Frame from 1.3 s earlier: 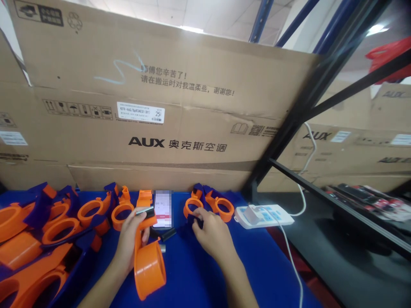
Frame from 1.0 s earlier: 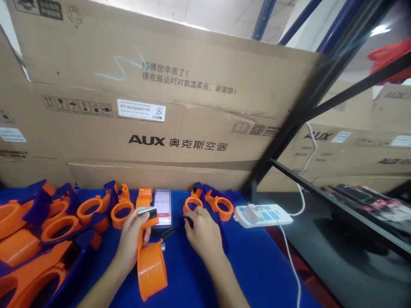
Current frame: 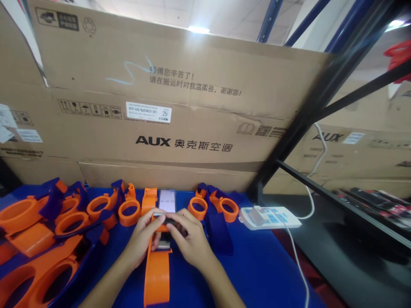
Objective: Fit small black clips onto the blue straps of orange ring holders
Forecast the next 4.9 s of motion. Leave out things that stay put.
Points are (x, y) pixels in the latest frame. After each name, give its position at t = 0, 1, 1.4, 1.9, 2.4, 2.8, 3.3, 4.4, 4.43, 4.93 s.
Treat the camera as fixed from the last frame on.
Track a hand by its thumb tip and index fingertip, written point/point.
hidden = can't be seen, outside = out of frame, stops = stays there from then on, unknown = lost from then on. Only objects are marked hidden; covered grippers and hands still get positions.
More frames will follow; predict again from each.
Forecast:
orange tape dispenser body: (157, 265) (151, 258) (161, 271) (124, 246) (136, 251) (154, 251) (185, 206) (114, 271) (114, 271) (114, 241)
orange tape dispenser body: (101, 205) (101, 205) (101, 205) (101, 205) (101, 205) (101, 205) (101, 205) (90, 208) (90, 208) (113, 211)
blue plastic cover strap: (118, 192) (118, 192) (118, 192) (118, 192) (118, 192) (118, 192) hidden (109, 205) (109, 205) (140, 219)
small black clip: (163, 220) (169, 232) (170, 232) (172, 232) (172, 232) (172, 232) (172, 232) (172, 232) (172, 232) hidden
small silver metal blade: (159, 215) (152, 209) (167, 221) (186, 227) (173, 247) stops
left hand: (163, 214)/(165, 214) (154, 211)/(157, 209) (172, 224)/(170, 217) (121, 200)/(127, 197) (136, 205)/(142, 202) (149, 206)/(152, 205) (122, 197)/(124, 186) (118, 184)/(114, 185) (117, 184)/(113, 186) (124, 239)/(134, 229)
right hand: (171, 224)/(165, 212) (178, 230)/(178, 233) (173, 221)/(173, 223) (185, 223)/(186, 227) (179, 247)/(179, 248) (164, 247)/(161, 229) (185, 216)/(188, 196) (128, 280)/(127, 249) (129, 279)/(128, 249) (172, 234)/(167, 208)

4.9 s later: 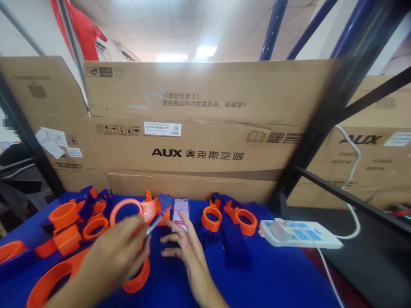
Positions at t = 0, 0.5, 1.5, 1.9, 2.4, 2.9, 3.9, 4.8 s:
orange tape dispenser body: (134, 213) (195, 254) (174, 257) (168, 260) (166, 265) (169, 265) (174, 265) (172, 262)
blue plastic cover strap: (156, 221) (163, 225) (178, 233) (173, 233) (177, 236) (237, 237) (230, 238) (230, 238)
small blue side clip: (165, 202) (212, 216) (183, 217) (180, 220) (176, 222) (178, 224) (183, 228) (179, 224)
small black clip: hidden (205, 214) (174, 216) (172, 219) (169, 219) (171, 221) (174, 225) (173, 224)
small silver metal blade: hidden hidden (173, 211) (171, 215) hidden hidden (174, 220) hidden
left hand: (143, 238)/(151, 230) (159, 271)/(172, 253) (175, 218)/(175, 214) (173, 214)/(177, 213) (168, 213)/(173, 213) unknown
right hand: (184, 236)/(179, 213) (202, 216)/(200, 208) (184, 226)/(184, 227) (182, 230)/(183, 241) (183, 227)/(180, 230) (241, 222)/(240, 217) (183, 234)/(181, 224) (188, 233)/(182, 225)

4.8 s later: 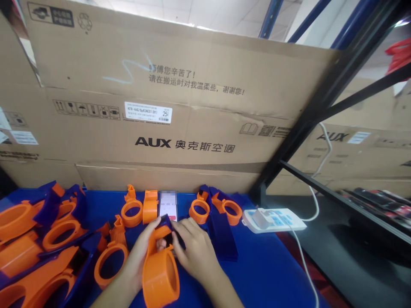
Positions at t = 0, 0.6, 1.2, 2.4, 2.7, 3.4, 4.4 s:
orange tape dispenser body: (160, 268) (164, 271) (163, 273) (158, 276) (158, 275) (163, 282) hidden
small blue side clip: (167, 222) (169, 224) (170, 226) (207, 221) (197, 221) hidden hidden
small black clip: (161, 222) (160, 224) (159, 225) (159, 224) (159, 224) (165, 229) (179, 233)
left hand: (160, 216)/(165, 229) (166, 219)/(166, 223) (168, 222)/(167, 226) (165, 221)/(164, 225) (165, 220)/(163, 226) (171, 226)/(172, 225) unknown
right hand: (177, 232)/(170, 223) (177, 235)/(169, 216) (176, 236)/(168, 218) (206, 220)/(203, 219) (197, 219)/(193, 218) (177, 234)/(170, 223) (179, 227)/(174, 225)

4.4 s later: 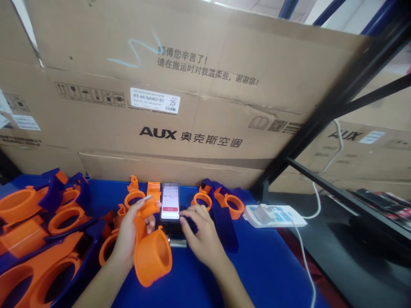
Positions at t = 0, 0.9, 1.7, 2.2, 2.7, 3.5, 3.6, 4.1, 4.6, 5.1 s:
orange tape dispenser body: hidden (160, 263) (147, 256) (152, 245) (177, 209) (107, 195) (107, 197) stops
orange tape dispenser body: (67, 219) (67, 219) (67, 219) (67, 219) (67, 219) (67, 219) (67, 219) (67, 219) (97, 202) (158, 251)
blue plastic cover strap: hidden hidden hidden hidden hidden hidden hidden hidden (63, 239) (136, 254)
small silver metal blade: hidden (176, 217) (176, 243) hidden hidden hidden hidden hidden hidden hidden
right hand: (182, 218)/(178, 217) (186, 217)/(187, 221) (182, 242)/(181, 244) (160, 285)/(161, 225) (181, 230)/(187, 200) (94, 207)/(107, 189) (95, 207)/(106, 188) (113, 237)/(109, 233) outside (171, 222)/(166, 208)

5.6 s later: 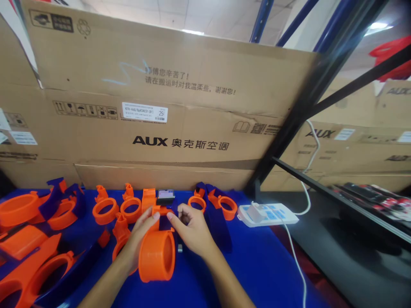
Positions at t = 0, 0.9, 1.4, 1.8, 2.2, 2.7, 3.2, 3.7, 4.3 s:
orange tape dispenser body: (156, 248) hidden hidden (152, 249) (161, 258) (152, 262) (157, 269) (152, 265) (155, 264)
blue plastic cover strap: (166, 222) (173, 249) (200, 219) (218, 230) (218, 229) stops
small blue side clip: (171, 198) hidden hidden (156, 203) (171, 209) (168, 220) (169, 221) (161, 214) (159, 215)
small black clip: (164, 200) hidden hidden (147, 204) (161, 207) (159, 214) (158, 219) (152, 214) (149, 216)
right hand: (169, 212)/(180, 222) (170, 212)/(163, 222) (204, 203)/(201, 193) (221, 211)/(221, 205) (193, 209)/(190, 201) (168, 226)/(169, 228) (170, 227)/(169, 232) (167, 226)/(165, 217) (166, 230)/(162, 208)

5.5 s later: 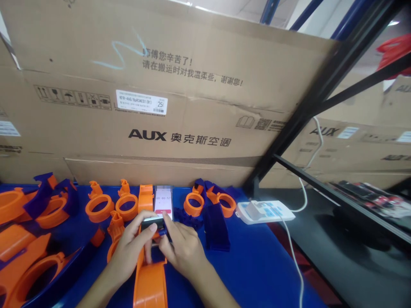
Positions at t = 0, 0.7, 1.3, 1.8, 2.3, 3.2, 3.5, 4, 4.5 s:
orange tape dispenser body: (150, 276) (146, 269) (154, 275) (114, 264) (127, 266) (109, 272) (115, 266) (123, 271) (149, 233)
small blue side clip: (164, 226) (200, 212) hidden hidden hidden hidden hidden hidden hidden
small black clip: (153, 223) (144, 216) (155, 224) (182, 207) (172, 236) (169, 241) hidden hidden hidden
small silver metal blade: (152, 217) (143, 211) (154, 217) (144, 211) (133, 204) (205, 197) (165, 243) hidden hidden
left hand: (158, 223)/(162, 218) (148, 215)/(150, 210) (158, 223)/(159, 214) (118, 206)/(125, 200) (128, 205)/(134, 203) (111, 208)/(121, 203) (110, 206)/(120, 201) (122, 210)/(130, 205) (120, 205)/(131, 194)
right hand: (165, 233)/(162, 210) (201, 210)/(197, 208) (174, 223)/(170, 211) (184, 214)/(181, 207) (175, 244)/(171, 235) (202, 199)/(204, 203) (167, 240)/(166, 243) (162, 238)/(158, 237) (151, 272)/(159, 214)

